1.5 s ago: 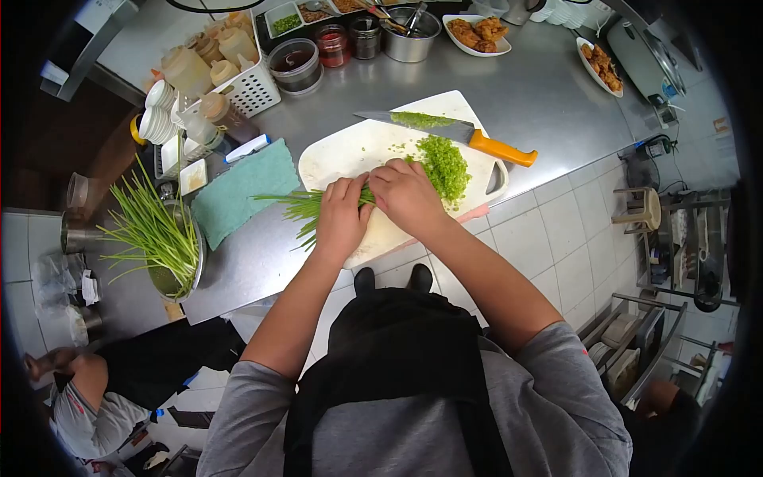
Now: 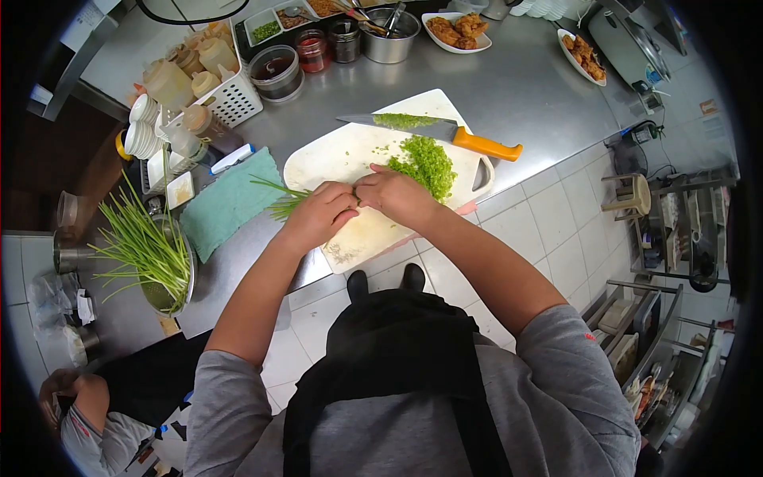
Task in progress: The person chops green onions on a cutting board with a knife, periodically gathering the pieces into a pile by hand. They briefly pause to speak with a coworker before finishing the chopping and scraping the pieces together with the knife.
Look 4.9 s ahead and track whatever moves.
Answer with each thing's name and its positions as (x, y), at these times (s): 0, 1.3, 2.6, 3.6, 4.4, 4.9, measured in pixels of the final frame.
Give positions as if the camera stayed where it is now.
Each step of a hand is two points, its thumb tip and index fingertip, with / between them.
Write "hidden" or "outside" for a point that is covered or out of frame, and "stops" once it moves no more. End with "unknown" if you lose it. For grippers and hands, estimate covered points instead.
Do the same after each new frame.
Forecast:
orange-handled chef's knife: (432, 129) (391, 202) (384, 215) (388, 223) (390, 223) (395, 218)
bunch of green onion stalks: (316, 202) (317, 199) (319, 200) (329, 220) stops
left hand: (355, 214)/(352, 204) (350, 210)/(352, 203) (349, 210)/(353, 201) (363, 229)/(366, 219) stops
right hand: (366, 198)/(365, 196) (430, 257)/(427, 213) (425, 262)/(422, 228) (412, 264)/(422, 257) (418, 267)/(430, 260) (429, 257)/(440, 251)

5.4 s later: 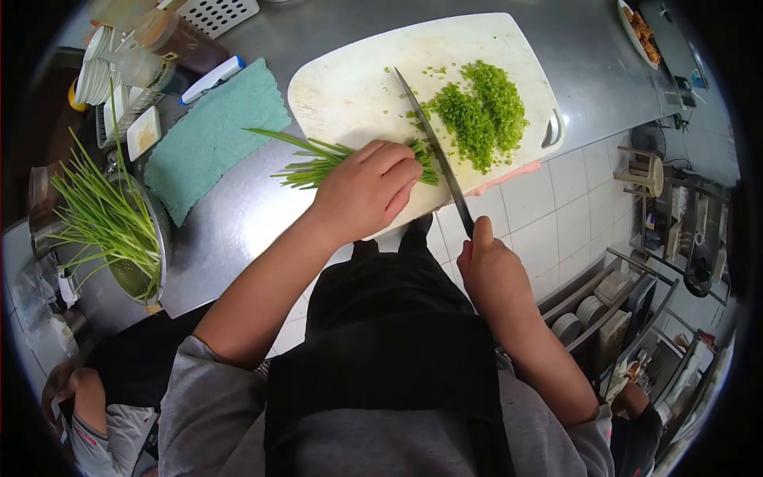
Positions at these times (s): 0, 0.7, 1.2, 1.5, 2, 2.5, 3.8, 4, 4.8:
orange-handled chef's knife: (453, 187) (473, 208) (445, 197) (447, 202) (464, 193) (479, 218) (461, 225) (454, 217) (444, 215)
right hand: (467, 245)/(481, 235) (501, 268)/(515, 257) (464, 256)/(477, 249) (466, 258)/(477, 251) (478, 238)/(489, 228) (494, 271)/(517, 258) (481, 288)/(497, 281) (471, 273)/(486, 267) (464, 271)/(473, 262)

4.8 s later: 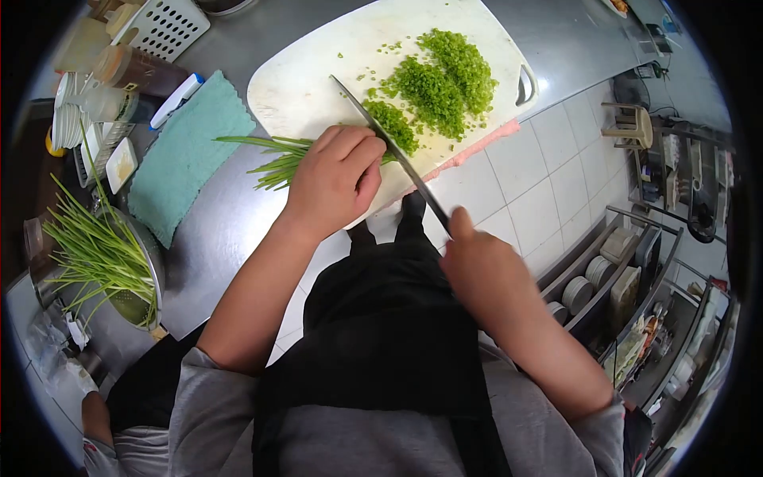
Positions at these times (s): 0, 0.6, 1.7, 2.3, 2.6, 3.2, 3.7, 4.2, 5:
orange-handled chef's knife: (423, 191) (420, 192) (401, 173) (400, 166) (393, 171) (392, 176) (403, 187) (392, 173) (439, 105)
bunch of green onion stalks: (312, 159) (311, 160) (308, 170) (300, 161) (297, 166) (296, 167) (295, 168) (297, 169) (321, 142)
left hand: (373, 158)/(379, 149) (370, 160)/(378, 150) (362, 165)/(368, 155) (357, 165)/(363, 154) (356, 166)/(361, 155) unknown
right hand: (454, 246)/(461, 234) (453, 256)/(464, 243) (432, 232)/(437, 207) (430, 224)/(442, 208) (417, 227)/(430, 215) (416, 234)/(429, 221) (422, 239)/(435, 226) (415, 220)/(429, 208) (487, 141)/(488, 123)

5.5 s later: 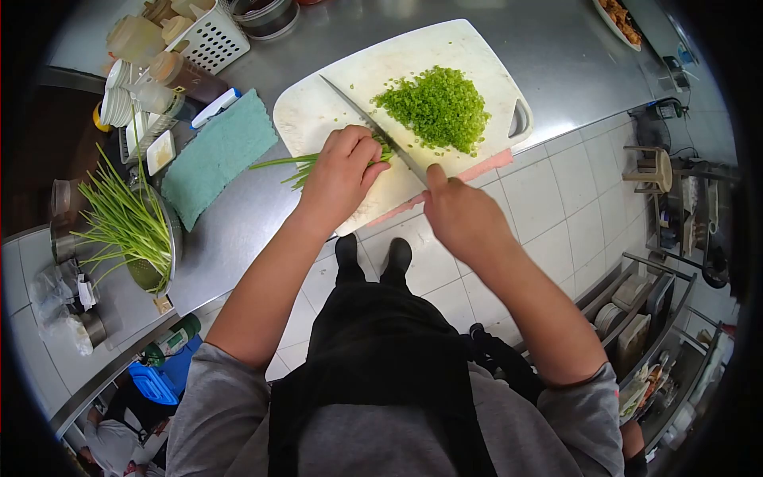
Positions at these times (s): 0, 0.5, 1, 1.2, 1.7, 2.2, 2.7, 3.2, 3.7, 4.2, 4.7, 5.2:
orange-handled chef's knife: (403, 156) (393, 163) (419, 190) (419, 191) (422, 182) (406, 186) (415, 201) (395, 180) (392, 176) (406, 196) (407, 203) (383, 175)
bunch of green onion stalks: (324, 162) (317, 166) (318, 162) (316, 161) (312, 162) (312, 161) (313, 161) (313, 161) (314, 162) (312, 165) (306, 163) (303, 163)
left hand: (386, 165)/(372, 154) (371, 167)/(362, 153) (366, 167)/(366, 158) (365, 168)/(366, 157) (365, 166)/(367, 152) (363, 166)/(368, 153) (360, 168)/(370, 154) (360, 171)/(366, 157) (368, 174)/(367, 158) (358, 167)/(360, 160) stops
right hand: (436, 197)/(442, 187) (421, 207)/(431, 200) (455, 241)/(467, 232) (456, 241)/(469, 233) (463, 221)/(477, 212) (432, 240)/(440, 226) (443, 252)/(454, 244) (423, 230)/(432, 218) (414, 222)/(424, 210) (437, 240)/(450, 229) (432, 253)/(443, 241) (404, 228)/(417, 216)

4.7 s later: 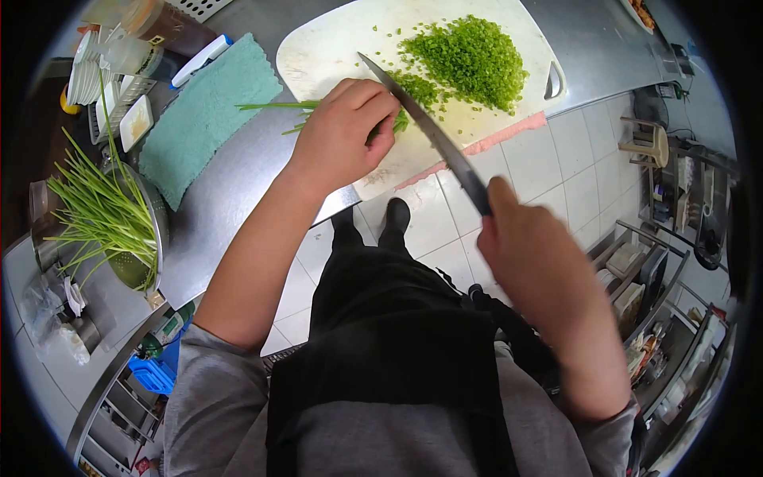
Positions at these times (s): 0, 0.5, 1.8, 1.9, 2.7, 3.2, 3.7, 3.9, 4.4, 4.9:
orange-handled chef's knife: (457, 163) (419, 129) (443, 171) (434, 173) (408, 139) (411, 164) (426, 174) (400, 150) (415, 172) (401, 148)
bunch of green onion stalks: (324, 114) (320, 114) (317, 121) (313, 121) (310, 123) (308, 124) (313, 125) (314, 126) (312, 125) (308, 131)
left hand: (385, 119)/(392, 109) (384, 122)/(388, 111) (373, 121)/(379, 112) (369, 121)/(375, 112) (368, 124)/(374, 115) (367, 128)/(371, 117) (361, 128)/(365, 121) (361, 130)/(365, 120) (361, 130)/(365, 121) (356, 141)/(357, 127)
right hand: (488, 223)/(500, 209) (446, 192)/(461, 179) (475, 229)/(491, 217) (457, 227)/(472, 220) (430, 198)/(442, 185) (432, 222)/(445, 214) (449, 231)/(468, 217) (432, 219)/(441, 207) (445, 230)/(452, 215) (429, 210)/(438, 186)

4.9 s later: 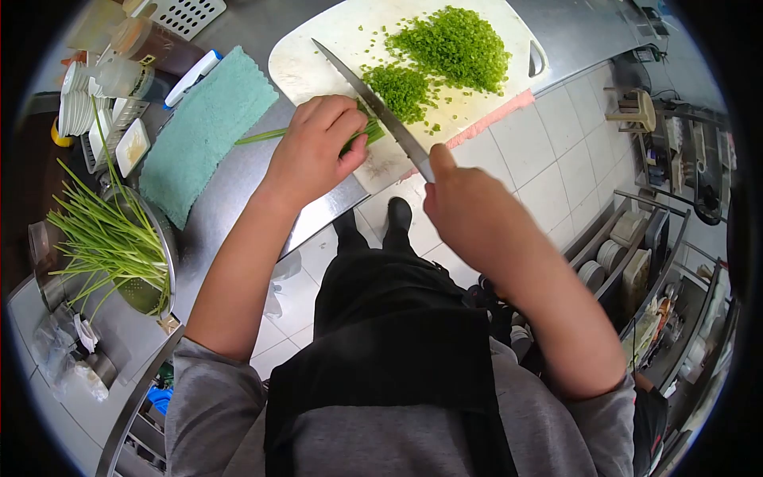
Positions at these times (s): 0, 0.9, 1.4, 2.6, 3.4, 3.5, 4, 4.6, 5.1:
orange-handled chef's knife: (403, 137) (404, 164) (394, 142) (379, 145) (376, 150) (380, 142) (436, 86) (408, 106) (446, 62)
bunch of green onion stalks: (310, 132) (306, 135) (305, 138) (295, 138) (292, 143) (294, 145) (324, 139) (335, 153) (348, 118)
pile of chopped green onions: (454, 48) (454, 48) (454, 48) (454, 48) (454, 48) (454, 48) (451, 47) (449, 40) (458, 32)
left hand: (357, 136)/(357, 123) (354, 134)/(358, 124) (354, 149)/(355, 135) (345, 143)/(348, 132) (348, 148)/(349, 134) (350, 149)/(348, 135) (374, 136)/(374, 123) (387, 146)/(386, 134) (407, 112)/(406, 100)
right hand: (438, 193)/(443, 170) (440, 230)/(447, 210) (433, 201)/(438, 182) (415, 207)/(423, 193) (407, 204)/(419, 188) (420, 197)/(430, 178) (487, 119)/(490, 106) (464, 131)/(464, 117) (486, 97)/(494, 90)

